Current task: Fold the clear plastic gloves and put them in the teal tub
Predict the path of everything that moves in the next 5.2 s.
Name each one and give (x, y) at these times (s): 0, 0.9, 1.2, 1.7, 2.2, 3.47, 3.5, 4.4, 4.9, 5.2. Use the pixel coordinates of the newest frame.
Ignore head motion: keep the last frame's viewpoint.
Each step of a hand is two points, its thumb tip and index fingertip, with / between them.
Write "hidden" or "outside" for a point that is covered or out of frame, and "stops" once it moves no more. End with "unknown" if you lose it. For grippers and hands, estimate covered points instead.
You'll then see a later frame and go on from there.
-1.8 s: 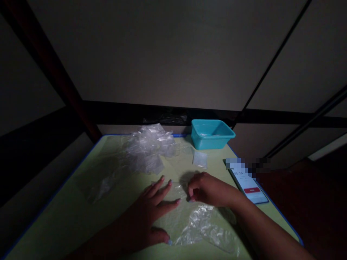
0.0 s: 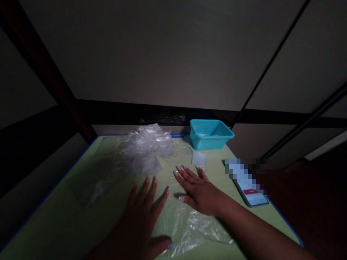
clear plastic glove: (182, 215) (181, 212) (180, 212) (183, 214) (181, 213) (186, 206) (185, 206) (184, 206) (183, 213) (179, 210)
left hand: (167, 242)/(169, 193) (165, 243)/(177, 198) (167, 243)/(177, 197) (165, 254)/(179, 204) outside/(178, 207) (171, 254)/(191, 235) (171, 250)/(191, 235) outside/(193, 237) outside/(191, 224) outside/(187, 216)
right hand: (180, 201)/(175, 175) (197, 234)/(195, 220) (208, 253)/(199, 236) (212, 245)/(211, 249) (197, 208)/(196, 209) (195, 180)/(193, 179) (197, 178)/(194, 177) (180, 179)/(176, 164) (177, 177)/(178, 174) (179, 182)/(175, 183)

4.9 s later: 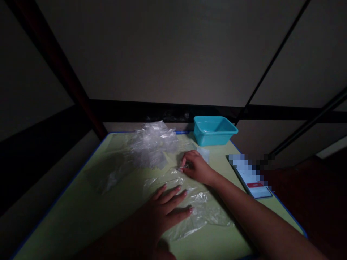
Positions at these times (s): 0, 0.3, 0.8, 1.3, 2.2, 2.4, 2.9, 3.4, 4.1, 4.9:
clear plastic glove: (187, 202) (183, 199) (184, 204) (177, 200) (183, 196) (174, 197) (173, 194) (171, 189) (173, 196) (177, 195)
left hand: outside/(195, 211) outside/(191, 205) (174, 218)/(181, 196) (169, 218)/(174, 183) (163, 204)/(175, 179) (138, 176)/(168, 173) (144, 179)/(170, 174) (149, 182)/(168, 173) (151, 180)/(165, 186) (166, 197)/(163, 184)
right hand: (181, 171)/(182, 167) (183, 174)/(180, 175) (182, 192)/(183, 191) (180, 203)/(175, 173) (191, 181)/(189, 184) (199, 257)/(192, 249) (204, 256)/(177, 212) (199, 256)/(174, 213) (191, 209)/(186, 206) (184, 189)/(186, 195)

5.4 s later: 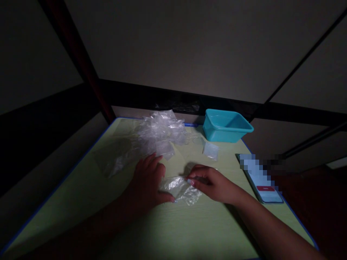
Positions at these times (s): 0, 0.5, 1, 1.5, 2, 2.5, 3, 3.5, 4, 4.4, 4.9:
clear plastic glove: (180, 188) (181, 189) (175, 190) (180, 189) (193, 183) (189, 178) stops
left hand: (170, 201)/(163, 179) (170, 195)/(161, 169) (163, 176)/(157, 158) (174, 198)/(178, 173) (171, 200)/(186, 186) (172, 213)/(187, 192) (173, 227)/(189, 194) (170, 229)/(187, 195) stops
right hand: (189, 183)/(187, 187) (188, 185)/(183, 185) (189, 192)/(180, 184) (190, 190)/(183, 187) (210, 161)/(216, 167) (221, 185)/(217, 172) (225, 177)/(226, 177) (226, 164)/(226, 165) (209, 167)/(216, 166) (209, 162)/(216, 167) (216, 158)/(218, 158)

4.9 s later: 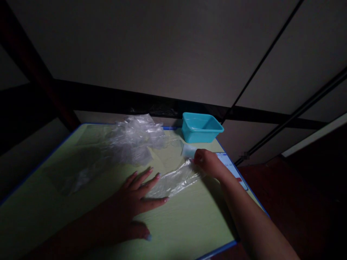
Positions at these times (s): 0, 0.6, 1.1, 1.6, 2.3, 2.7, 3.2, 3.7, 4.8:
clear plastic glove: (170, 182) (166, 186) (170, 184) (168, 186) (171, 183) (156, 186) (162, 185) (156, 191) (169, 184)
left hand: (147, 243)/(166, 201) (148, 241)/(166, 202) (150, 241)/(167, 194) (152, 232)/(167, 193) (152, 222)/(169, 196) (148, 194)/(152, 171) (150, 200)/(155, 175) (137, 180)/(146, 159) (144, 199)/(156, 181)
right hand: (193, 159)/(196, 159) (159, 209)/(159, 176) (181, 185)/(180, 163) (168, 205)/(168, 170) (189, 191)/(187, 168) (148, 203)/(152, 171) (177, 176)/(175, 160) (177, 176)/(173, 155) (193, 161)/(194, 161)

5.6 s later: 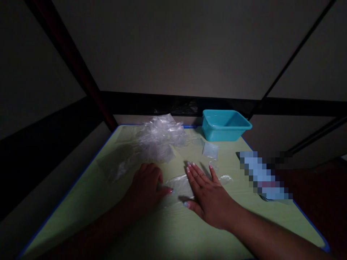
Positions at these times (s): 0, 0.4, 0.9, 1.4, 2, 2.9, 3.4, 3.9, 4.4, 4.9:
left hand: (169, 189)/(160, 183) (170, 192)/(159, 192) (167, 192)/(164, 187) (170, 194)/(160, 195) (171, 199)/(160, 198) (170, 189)/(172, 181) (166, 192)/(165, 202) (163, 169)/(164, 171) (164, 187)/(165, 179) (164, 189)/(164, 186)
right hand: (183, 205)/(184, 171) (183, 205)/(186, 170) (184, 203)/(186, 170) (184, 202)/(187, 170) (184, 202)/(187, 171) (186, 202)/(188, 171) (187, 201)/(188, 170) (188, 209)/(187, 175) (189, 207)/(188, 174) (185, 217)/(182, 179)

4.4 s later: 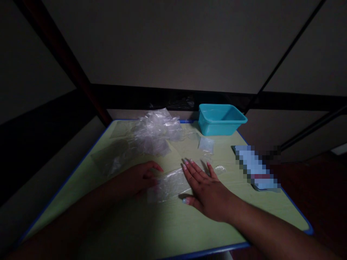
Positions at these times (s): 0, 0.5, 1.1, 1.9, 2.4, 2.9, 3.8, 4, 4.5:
clear plastic glove: (176, 183) (175, 184) (186, 177) (181, 176) (177, 181) (177, 179) (188, 174) (189, 175) (192, 174)
left hand: (160, 181)/(161, 173) (159, 182)/(159, 180) (147, 186)/(172, 169) (161, 176)/(166, 156) (170, 177)/(176, 159) unknown
right hand: (184, 199)/(183, 168) (179, 209)/(177, 174) (182, 225)/(177, 181) (195, 254)/(176, 192) (200, 257)/(178, 194) (184, 225)/(176, 188) (201, 161)/(199, 165) (200, 160)/(201, 166) (205, 165)/(203, 158)

